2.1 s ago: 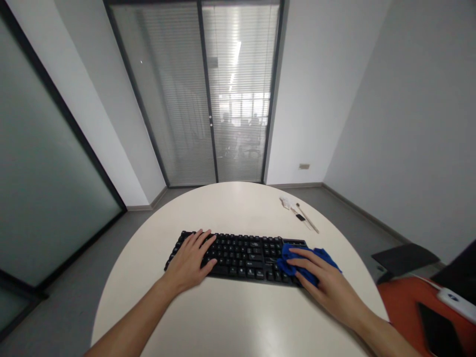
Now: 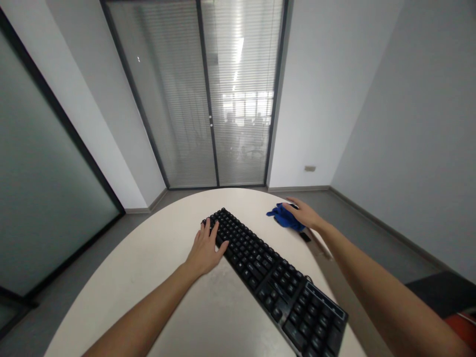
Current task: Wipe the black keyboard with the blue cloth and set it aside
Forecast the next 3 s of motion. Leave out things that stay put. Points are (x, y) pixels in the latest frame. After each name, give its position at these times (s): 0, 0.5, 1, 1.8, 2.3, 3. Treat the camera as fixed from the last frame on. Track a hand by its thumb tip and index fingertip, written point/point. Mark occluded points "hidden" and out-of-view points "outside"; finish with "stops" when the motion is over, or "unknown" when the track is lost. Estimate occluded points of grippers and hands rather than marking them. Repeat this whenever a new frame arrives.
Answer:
black keyboard: (257, 264) (268, 262) (273, 267) (286, 252) (288, 258) (288, 258)
left hand: (226, 241)/(217, 222) (240, 233)/(231, 219) (248, 242)/(237, 228) (249, 263)/(243, 243) (215, 279)/(214, 257) unknown
right hand: (284, 203)/(286, 199) (301, 345)/(292, 269) (313, 354)/(305, 280) (304, 312)/(310, 268) (215, 280)/(225, 254) (218, 284)/(224, 257)

